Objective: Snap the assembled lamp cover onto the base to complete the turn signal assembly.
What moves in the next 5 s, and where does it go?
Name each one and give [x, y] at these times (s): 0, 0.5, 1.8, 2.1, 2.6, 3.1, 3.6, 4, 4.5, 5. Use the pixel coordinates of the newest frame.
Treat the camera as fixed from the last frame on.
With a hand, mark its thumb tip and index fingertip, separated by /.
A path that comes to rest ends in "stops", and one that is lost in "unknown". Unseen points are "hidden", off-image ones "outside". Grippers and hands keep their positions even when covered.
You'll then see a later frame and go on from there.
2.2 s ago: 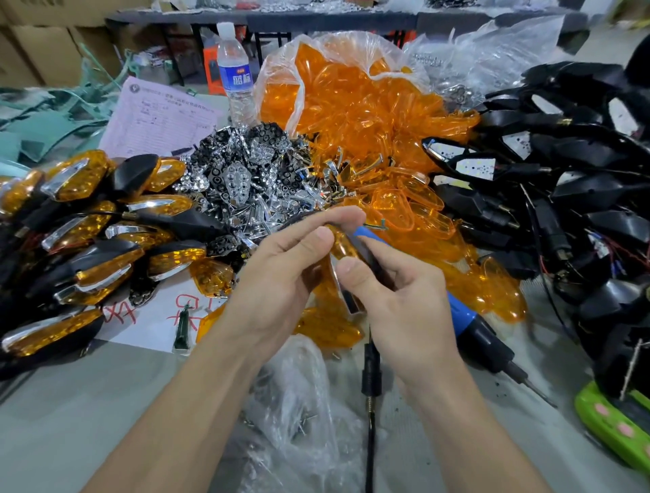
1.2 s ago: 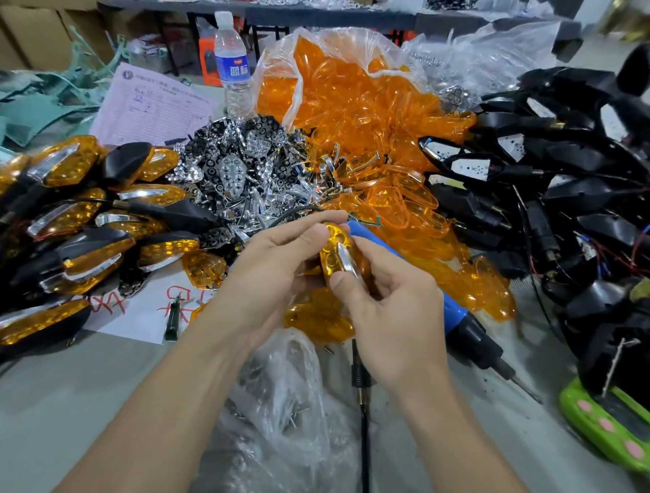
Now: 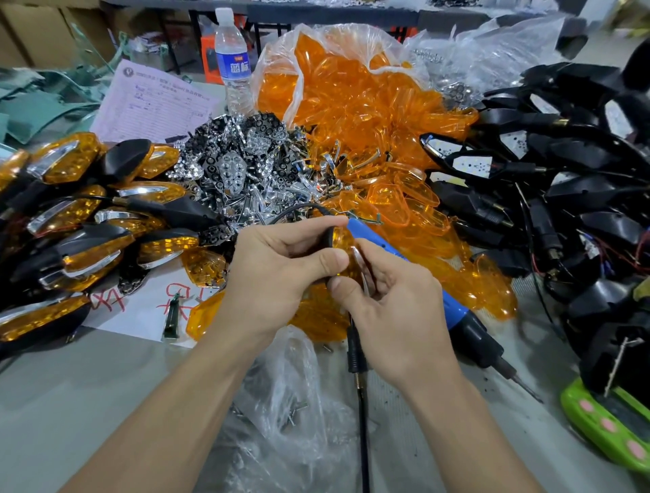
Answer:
black and amber turn signal with cable: [350, 260] [338, 254] [355, 269] [353, 272] [347, 259] [342, 254] [384, 227] [378, 236] [378, 251] [386, 247]
left hand: [348, 258]/[349, 216] [322, 234]/[334, 218] [340, 242]/[354, 222] [335, 238]/[349, 229] [337, 226]/[341, 216] [325, 250]/[337, 219] [383, 287]/[378, 206] [379, 274]/[367, 203] [391, 278]/[387, 217] [366, 244]/[332, 149]
right hand: [330, 280]/[334, 276] [324, 263]/[328, 254] [358, 248]/[359, 224] [359, 244]/[350, 234] [332, 273]/[337, 242] [339, 266]/[331, 240] [386, 235]/[379, 216] [368, 253]/[382, 200] [392, 241]/[379, 227] [392, 244]/[380, 221]

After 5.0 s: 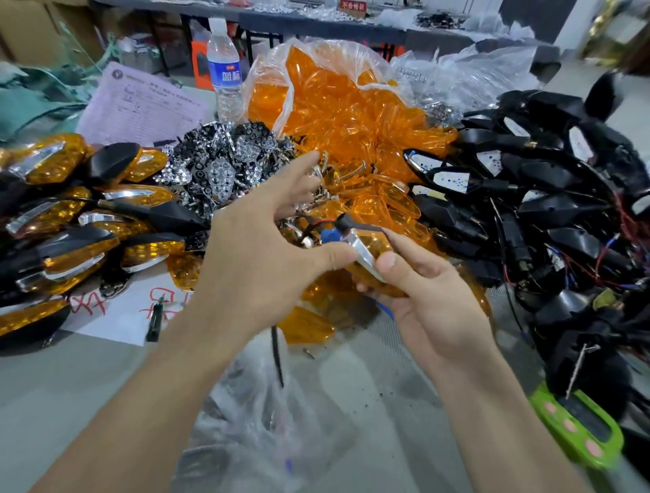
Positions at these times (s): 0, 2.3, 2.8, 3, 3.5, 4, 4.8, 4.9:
black and amber turn signal with cable: [370, 256] [345, 255] [348, 261] [350, 259] [356, 254] [374, 268] [366, 261] [362, 258]
left hand: [351, 253]/[320, 162] [364, 275]/[375, 240] unknown

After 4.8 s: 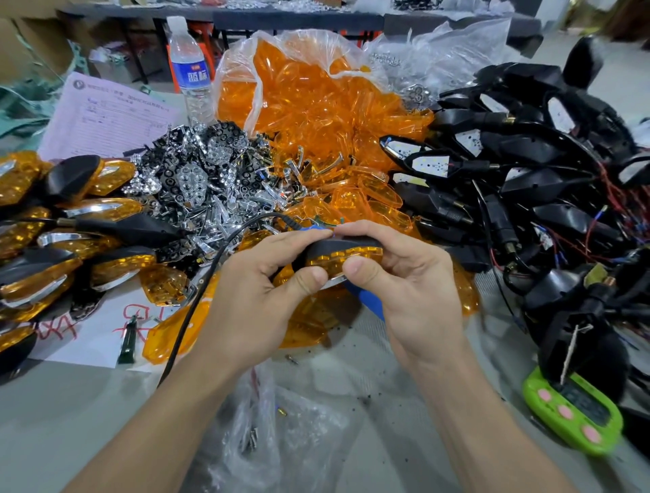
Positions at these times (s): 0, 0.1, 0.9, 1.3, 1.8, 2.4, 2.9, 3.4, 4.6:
black and amber turn signal with cable: [340, 259] [336, 257] [329, 234] [313, 219] [305, 238] [308, 258] [326, 251] [327, 254] [333, 265]
left hand: [321, 268]/[326, 228] [322, 262]/[325, 227] [329, 253]/[326, 201] [299, 237]/[305, 192] [302, 248]/[292, 179] [312, 249]/[320, 227] [319, 248]/[320, 202] [315, 260]/[313, 219] [301, 240]/[333, 243]
right hand: [343, 262]/[343, 231] [340, 262]/[338, 231] [361, 249]/[345, 229] [300, 262]/[313, 218] [321, 257]/[307, 223] [321, 268]/[314, 227] [346, 249]/[325, 229] [312, 285]/[324, 225] [317, 292]/[325, 238]

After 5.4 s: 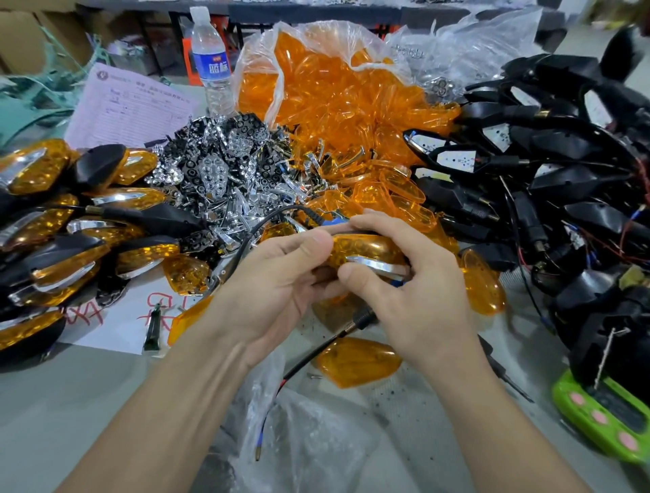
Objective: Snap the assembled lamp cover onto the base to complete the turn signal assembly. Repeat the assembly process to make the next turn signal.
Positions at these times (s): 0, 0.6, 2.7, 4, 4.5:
black and amber turn signal with cable: [368, 258] [365, 257] [128, 231] [246, 306] [251, 301]
amber lens cover: [357, 362] [357, 362] [351, 360] [380, 358] [380, 358]
left hand: [330, 234]/[361, 230] [346, 248]/[355, 217] [136, 196]/[166, 212] [229, 250]/[266, 254] [244, 267]/[274, 270]
right hand: [338, 275]/[349, 221] [351, 279]/[355, 222] [346, 370]/[336, 355] [258, 285]/[249, 281] [269, 275]/[261, 287]

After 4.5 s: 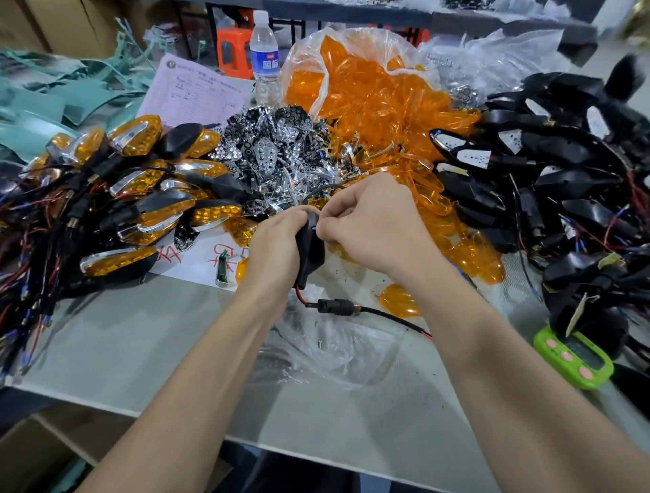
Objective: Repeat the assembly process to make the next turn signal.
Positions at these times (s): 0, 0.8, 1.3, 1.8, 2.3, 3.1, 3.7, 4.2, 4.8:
black and amber turn signal with cable: [308, 247] [306, 239] [263, 214] [251, 224] [298, 252] [301, 257] [301, 255] [301, 256] [272, 232]
blue electric screwdriver: [420, 254] [410, 243] [413, 236] [528, 110] [456, 174] [442, 176] [454, 175] [450, 183] [447, 191]
small screw: [315, 225] [307, 218] [258, 195] hidden hidden hidden hidden hidden hidden
left hand: [306, 220]/[327, 226] [303, 205]/[324, 210] [262, 184]/[285, 188] [259, 197]/[271, 200] [292, 220]/[308, 216] [291, 221]/[303, 216] [284, 221]/[295, 213] [285, 221]/[297, 209] [269, 199]/[291, 202]
right hand: [326, 226]/[321, 233] [399, 242]/[400, 227] [415, 261]/[419, 227] [444, 153]/[459, 136] [400, 177]/[427, 168] [388, 183]/[414, 162] [372, 211]/[400, 177] unknown

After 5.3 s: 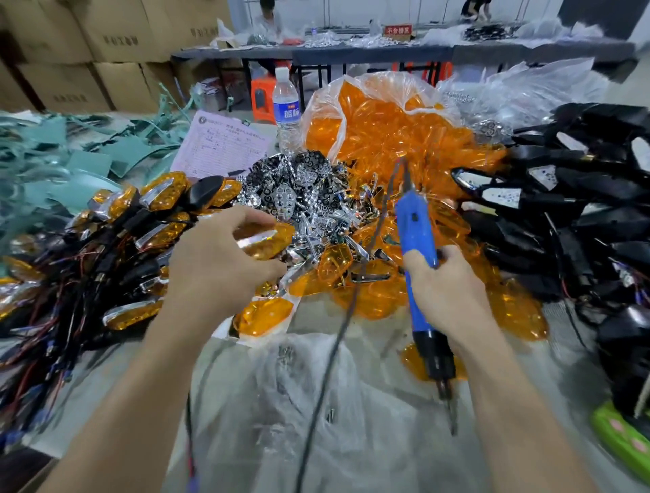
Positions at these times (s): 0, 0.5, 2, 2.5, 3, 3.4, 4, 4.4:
black and amber turn signal with cable: [262, 242] [261, 258] [237, 237] [222, 233] stops
amber lens cover: hidden hidden hidden [316, 286] [367, 314] [370, 295] [359, 284] [371, 280]
chrome trim strip: hidden hidden hidden [314, 236] [369, 256] [415, 299] [438, 270] [409, 285]
left hand: [289, 267]/[274, 227] [258, 283]/[269, 238] [226, 239]/[233, 212] [279, 247]/[285, 216] [361, 302]/[356, 290] [356, 291]/[372, 265] [358, 286]/[372, 270] [356, 271]/[367, 253]
right hand: [407, 250]/[416, 261] [393, 278]/[430, 253] [302, 233]/[290, 212] [303, 234]/[311, 228] [372, 236]/[366, 239] [411, 304]/[398, 310] [419, 285]/[409, 287] [403, 281]/[396, 277]

